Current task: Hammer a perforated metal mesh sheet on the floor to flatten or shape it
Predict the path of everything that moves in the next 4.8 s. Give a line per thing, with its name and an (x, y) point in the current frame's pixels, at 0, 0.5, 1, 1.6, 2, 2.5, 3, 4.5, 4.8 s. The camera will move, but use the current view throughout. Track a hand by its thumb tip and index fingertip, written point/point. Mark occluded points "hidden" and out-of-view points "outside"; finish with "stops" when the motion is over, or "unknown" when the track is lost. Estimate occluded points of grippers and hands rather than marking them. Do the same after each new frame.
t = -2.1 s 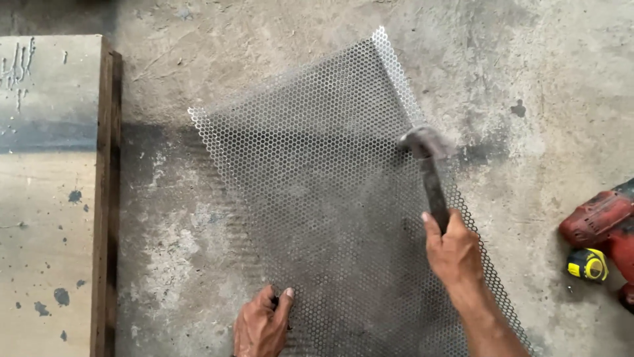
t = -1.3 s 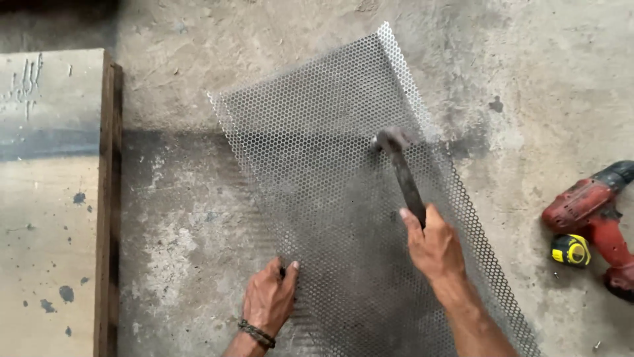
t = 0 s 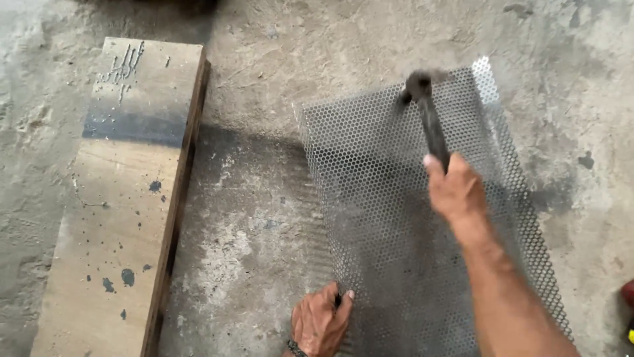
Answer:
claw hammer: (431, 121) (414, 111) (384, 119) (380, 127) (428, 123) (446, 117) (395, 139) (444, 134) (466, 135)
right hand: (432, 157)/(440, 173) (417, 149)/(425, 166) (388, 158)/(399, 171) (383, 169)/(395, 181) (429, 165)/(443, 182) (445, 151)/(452, 172) (399, 177)/(411, 190) (440, 176)/(446, 190) (460, 176)/(469, 185)

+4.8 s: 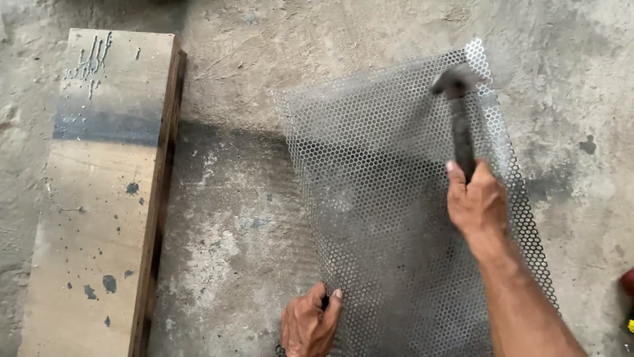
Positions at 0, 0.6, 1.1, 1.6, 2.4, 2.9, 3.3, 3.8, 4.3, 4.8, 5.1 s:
claw hammer: (461, 123) (433, 139) (376, 159) (421, 146) (432, 210) (435, 230) (421, 162) (451, 180) (474, 230) (474, 180) (462, 134)
left hand: (334, 294)/(321, 310) (333, 295)/(320, 309) (332, 296)/(326, 303) (332, 294)/(320, 306) (334, 292)/(322, 304) (336, 291)/(320, 307) (333, 295)/(317, 311) (333, 292)/(320, 306) (336, 293)/(320, 308) (334, 293)/(321, 304) (333, 291)/(320, 296)
right hand: (455, 167)/(464, 176) (437, 179)/(447, 201) (387, 199)/(398, 210) (422, 187)/(429, 197) (432, 245)/(442, 252) (439, 272)/(450, 276) (425, 203)/(436, 219) (448, 221)/(454, 229) (470, 273)/(480, 278) (467, 224)/(475, 229) (459, 174)/(470, 184)

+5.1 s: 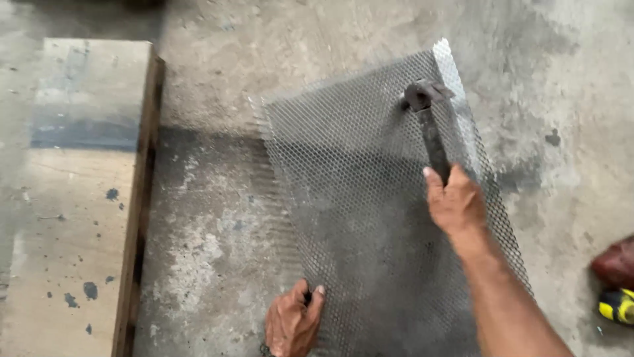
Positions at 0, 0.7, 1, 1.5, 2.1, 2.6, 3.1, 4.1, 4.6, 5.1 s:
claw hammer: (432, 134) (487, 265) (509, 276) (519, 260) (466, 207) (445, 159) (442, 108) (416, 182) (412, 215) (422, 227)
perforated metal mesh sheet: (396, 240) (417, 229) (430, 234) (432, 225) (439, 223) (437, 214) (433, 204) (446, 211) (444, 215) (446, 219)
left hand: (317, 292)/(304, 299) (321, 234)/(314, 247) (346, 239)/(329, 237) (341, 286)/(333, 277) (346, 280)/(339, 278) (344, 282)/(336, 277) (338, 286)/(335, 277) (347, 286)/(339, 282) stops
right hand: (432, 172)/(443, 181) (477, 312)/(476, 312) (508, 323)/(507, 336) (543, 306)/(554, 315) (475, 247)/(482, 261) (449, 201)/(459, 215) (445, 146)/(450, 155) (424, 222)/(434, 227) (420, 255)/(429, 259) (428, 268)/(436, 268)

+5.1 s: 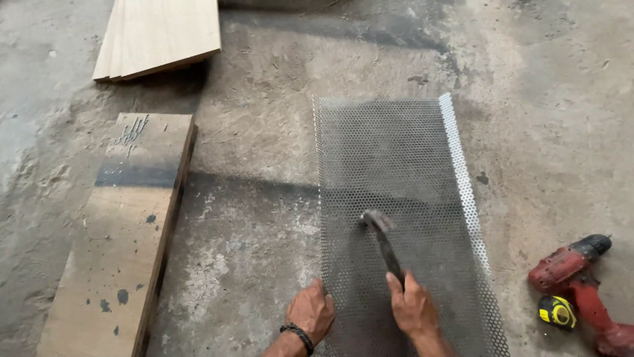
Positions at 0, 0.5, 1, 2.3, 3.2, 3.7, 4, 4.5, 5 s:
claw hammer: (386, 248) (406, 211) (414, 218) (444, 208) (467, 223) (471, 223) (446, 229) (408, 207) (396, 197)
perforated metal mesh sheet: (403, 240) (399, 242) (398, 242) (398, 239) (399, 239) (410, 226) (418, 215) stops
left hand: (324, 299)/(319, 293) (323, 301)/(317, 299) (323, 300)/(317, 300) (325, 299)/(318, 296) (326, 299)/(319, 296) (333, 269)/(330, 273) (342, 296)/(337, 295) stops
right hand: (392, 280)/(400, 283) (410, 236)/(411, 251) (416, 245)/(420, 263) (438, 235)/(438, 242) (463, 253)/(462, 266) (465, 247)/(465, 259) (437, 269)/(443, 265) (403, 240)/(411, 248) (394, 226)/(400, 232)

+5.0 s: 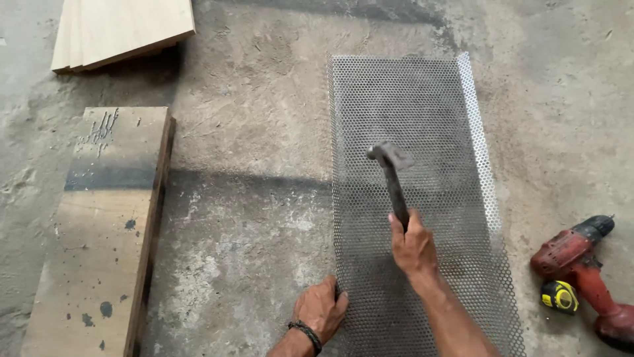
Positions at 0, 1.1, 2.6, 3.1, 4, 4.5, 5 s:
claw hammer: (394, 186) (443, 213) (442, 197) (397, 200) (471, 180) (438, 169) (447, 193)
right hand: (393, 217)/(400, 223) (439, 244)/(444, 257) (438, 231)/(446, 242) (399, 233)/(411, 239) (463, 207)/(465, 215) (433, 197)/(444, 208) (438, 226)/(446, 240)

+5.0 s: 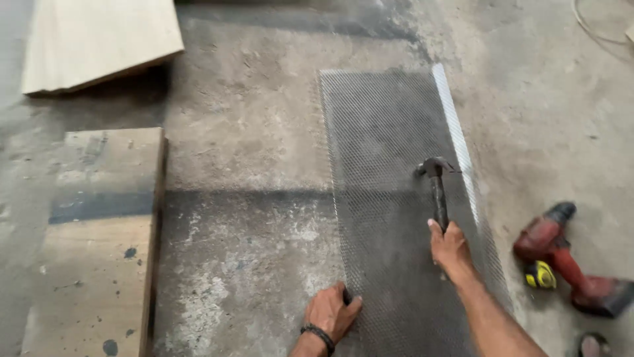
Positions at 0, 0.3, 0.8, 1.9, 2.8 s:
claw hammer: (438, 193) (463, 224) (466, 256) (484, 239) (461, 248)
perforated metal mesh sheet: (408, 210) (415, 224) (412, 235) (415, 226) (420, 232)
left hand: (356, 300)/(342, 302) (356, 300)/(342, 303) (357, 348)/(344, 340) outside/(345, 356) outside
right hand: (433, 225)/(440, 237) (475, 251)/(485, 266) (469, 289)/(471, 300) (483, 269)/(485, 279) (460, 280)/(460, 291)

